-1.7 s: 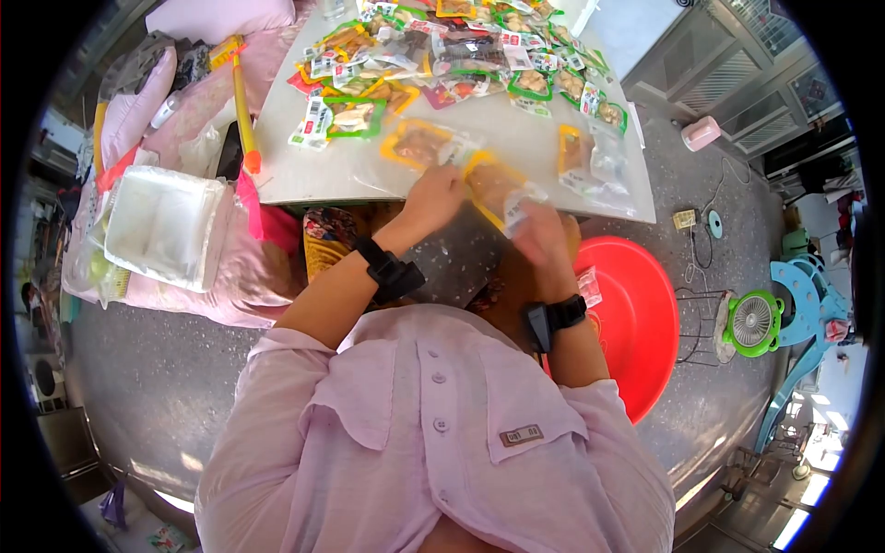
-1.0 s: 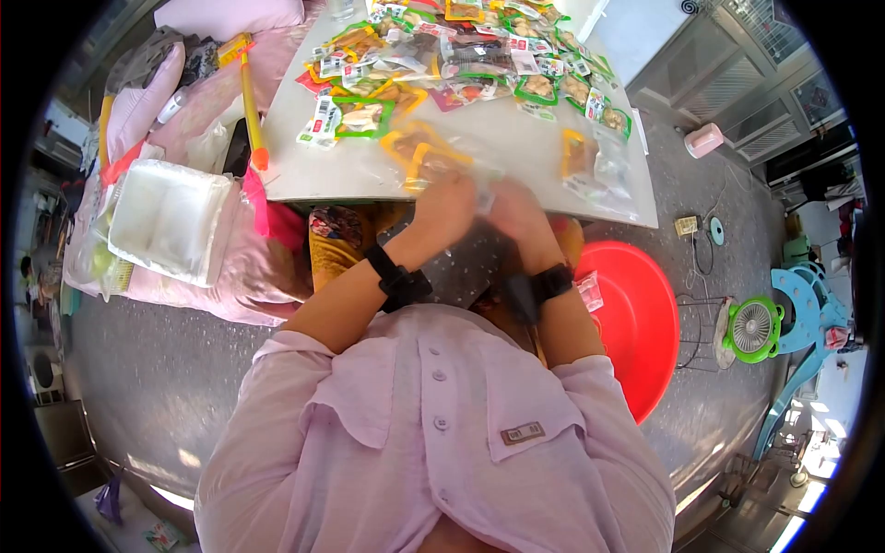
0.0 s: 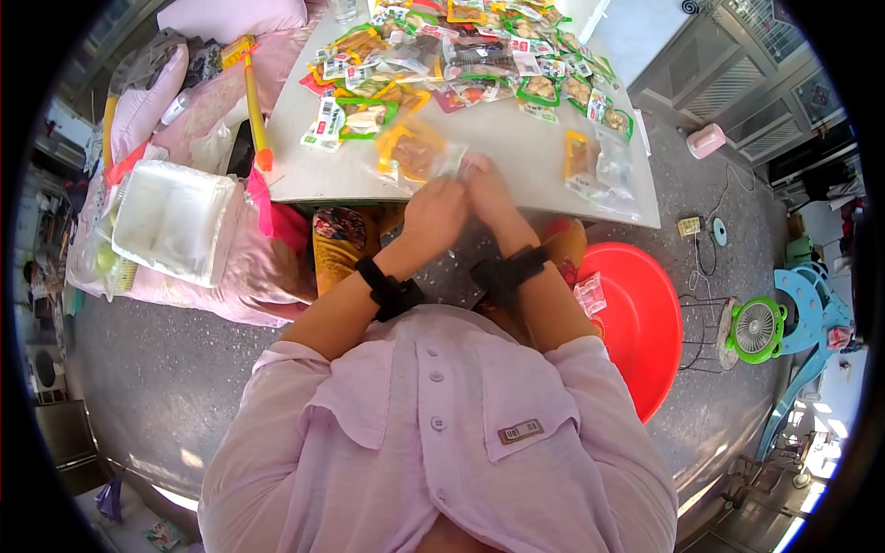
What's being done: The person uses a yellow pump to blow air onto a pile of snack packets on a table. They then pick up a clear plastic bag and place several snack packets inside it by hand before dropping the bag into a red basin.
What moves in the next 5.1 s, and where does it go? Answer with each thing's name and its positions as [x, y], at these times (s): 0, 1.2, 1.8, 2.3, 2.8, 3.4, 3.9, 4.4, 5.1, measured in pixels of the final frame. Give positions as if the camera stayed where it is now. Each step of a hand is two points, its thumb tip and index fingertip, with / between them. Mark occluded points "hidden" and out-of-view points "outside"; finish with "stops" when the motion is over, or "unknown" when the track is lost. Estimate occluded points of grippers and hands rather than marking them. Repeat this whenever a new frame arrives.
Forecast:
yellow snack packet: [415, 159] [418, 165] [413, 158] [413, 161] [413, 161] [413, 161] [412, 160] [406, 160] [382, 161]
yellow snack packet: [585, 163] [585, 163] [579, 153] [512, 189] [503, 233] [533, 203] [519, 199] [500, 177] [440, 159]
left hand: [460, 201]/[459, 195] [441, 206]/[436, 168] [449, 212]/[442, 183] [481, 217]/[487, 210] [488, 236]/[505, 203] [467, 209]/[454, 179] [457, 199]/[451, 194] [459, 195]/[454, 192] [463, 201]/[464, 188]
right hand: [462, 171]/[450, 167] [483, 167]/[485, 161] [574, 174]/[577, 157] [560, 185]/[551, 182] [556, 222]/[532, 214] [571, 210]/[564, 204] [551, 206]/[545, 201] [528, 188]/[525, 179] [477, 183]/[471, 174]

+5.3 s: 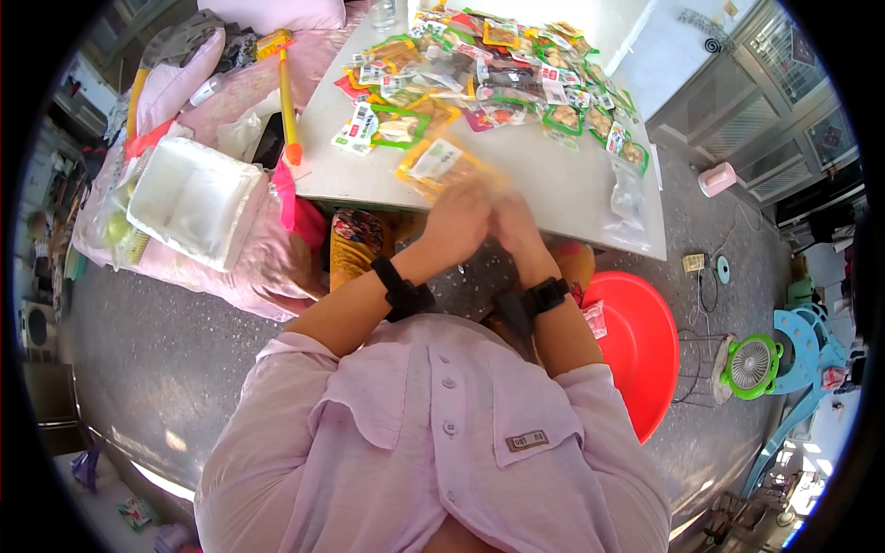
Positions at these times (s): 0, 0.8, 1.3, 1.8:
clear plastic bag: [448, 169] [462, 175] [501, 258] [633, 303]
yellow snack packet: [452, 169] [468, 170] [498, 262] [618, 298]
left hand: [483, 219]/[486, 207] [464, 226]/[475, 212] [478, 239]/[488, 236] [468, 261]/[474, 256]
right hand: [492, 207]/[486, 197] [511, 221]/[508, 216] [527, 273]/[548, 235] [647, 325]/[644, 317]

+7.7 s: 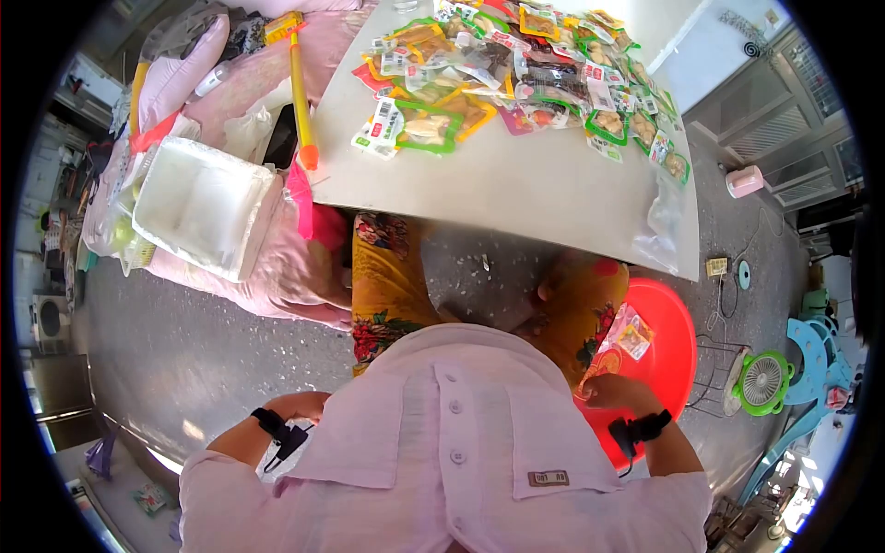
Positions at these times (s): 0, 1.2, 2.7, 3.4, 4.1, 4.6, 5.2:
clear plastic bag: hidden [225, 170] [398, 176] [448, 187] [452, 193] [470, 190] [466, 189]
green snack packet: [411, 129] [411, 129] [481, 179] [532, 179] [539, 184] [520, 188] [483, 180]
right hand: [590, 401]/[588, 393] [594, 267]/[593, 259] [492, 184]/[493, 180] [516, 205]/[520, 198] [551, 201]/[557, 190] [531, 208]/[529, 198] [518, 200]/[513, 206]

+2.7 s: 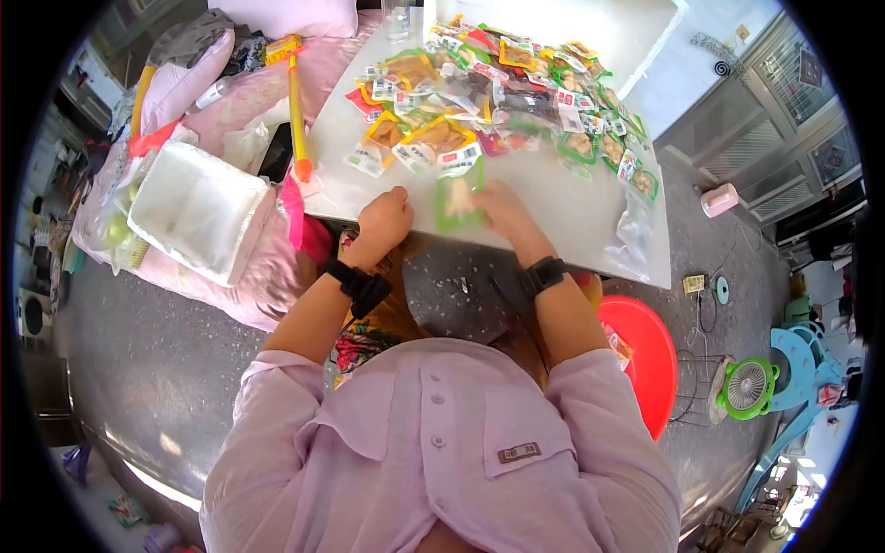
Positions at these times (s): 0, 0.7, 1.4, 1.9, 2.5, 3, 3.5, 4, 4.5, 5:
clear plastic bag: [384, 191] [429, 202] [433, 206] [449, 203] [445, 202] [454, 209] stops
green snack packet: [459, 195] [506, 194] [512, 199] [495, 202] [461, 195] stops
left hand: [404, 206]/[400, 201] [476, 213]/[469, 213] [475, 219]/[478, 203] [482, 229]/[488, 215] [485, 230]/[495, 219] [468, 204]/[467, 189] [405, 117]/[403, 108] [401, 111]/[399, 106] [402, 103]/[403, 105] [382, 95]/[384, 90]
right hand: [469, 199]/[471, 196] [491, 217]/[495, 211] [523, 213]/[528, 203] [504, 218]/[503, 210] [493, 212]/[488, 218] [521, 210]/[521, 204] stops

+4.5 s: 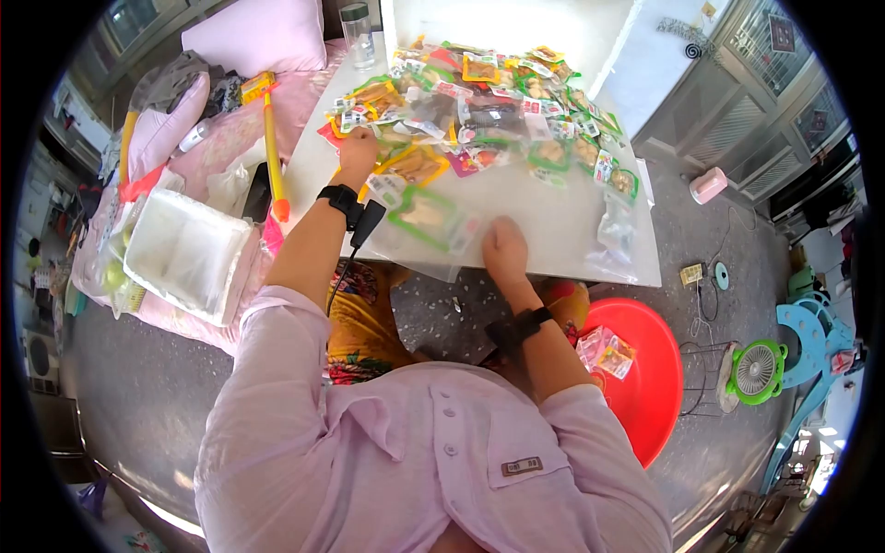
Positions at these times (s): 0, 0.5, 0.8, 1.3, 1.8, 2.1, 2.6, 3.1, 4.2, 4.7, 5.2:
green snack packet: [390, 144] [379, 163] [439, 248] [498, 269] [516, 262] [497, 266] [454, 251] [419, 239] [412, 239] stops
green snack packet: hidden hidden [380, 151] [380, 151] [380, 151] [380, 151] [380, 151] [380, 151] [384, 137] [367, 145] [475, 238]
left hand: [369, 134]/[371, 135] [338, 133]/[340, 128] [426, 204]/[431, 200] [503, 321]/[510, 315] [456, 261]/[449, 256] [456, 256]/[452, 257] [460, 268]/[456, 266] [468, 265]/[467, 258] [373, 148]/[378, 142] [345, 132]/[345, 132] [454, 243]/[460, 233]
right hand: [493, 233]/[494, 224] [496, 230]/[498, 222] [507, 228]/[504, 221] [522, 276]/[514, 261] [531, 269]/[528, 253] [512, 265]/[505, 249] [485, 253]/[480, 253] [465, 247]/[459, 240] [492, 240]/[494, 227] [493, 240]/[497, 228] [498, 262]/[496, 249]

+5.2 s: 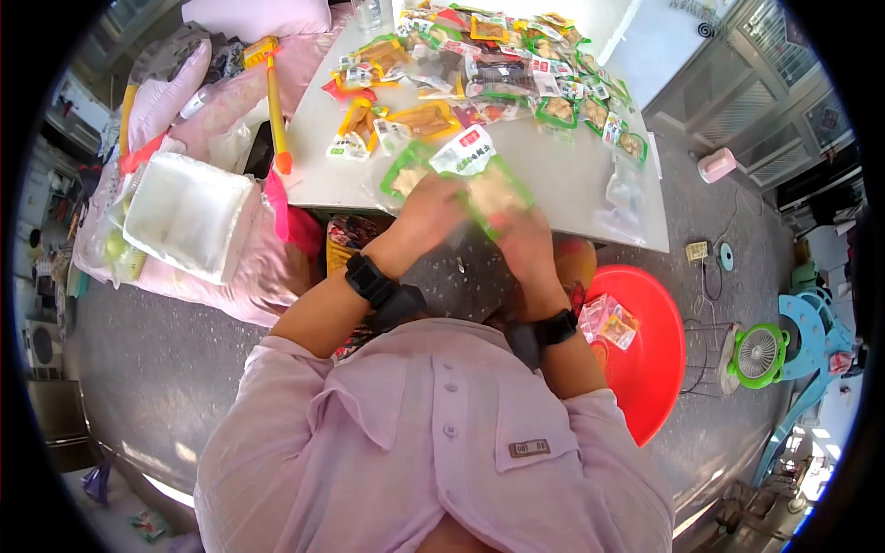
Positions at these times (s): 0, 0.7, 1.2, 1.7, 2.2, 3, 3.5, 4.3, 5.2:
clear plastic bag: [412, 177] [426, 184] [427, 182] [427, 186] [426, 190] [459, 235] [608, 287] [577, 336] hidden
green snack packet: [483, 180] [506, 219] [490, 209] [438, 181] [434, 183] [476, 243] [621, 289] hidden hidden
left hand: [460, 190]/[467, 181] [456, 215]/[456, 202] [457, 214]/[456, 204] [463, 226]/[463, 213] [453, 247]/[465, 222] [451, 205]/[463, 203] [448, 239]/[456, 233] [408, 271]/[409, 269] [274, 213]/[272, 206]
right hand: [506, 209]/[504, 197] [539, 239]/[535, 229] [508, 216]/[501, 205] [476, 213]/[468, 209] [477, 216]/[471, 213] [509, 234]/[515, 210] [649, 305]/[646, 301] [582, 371]/[581, 369] [591, 277]/[600, 270]

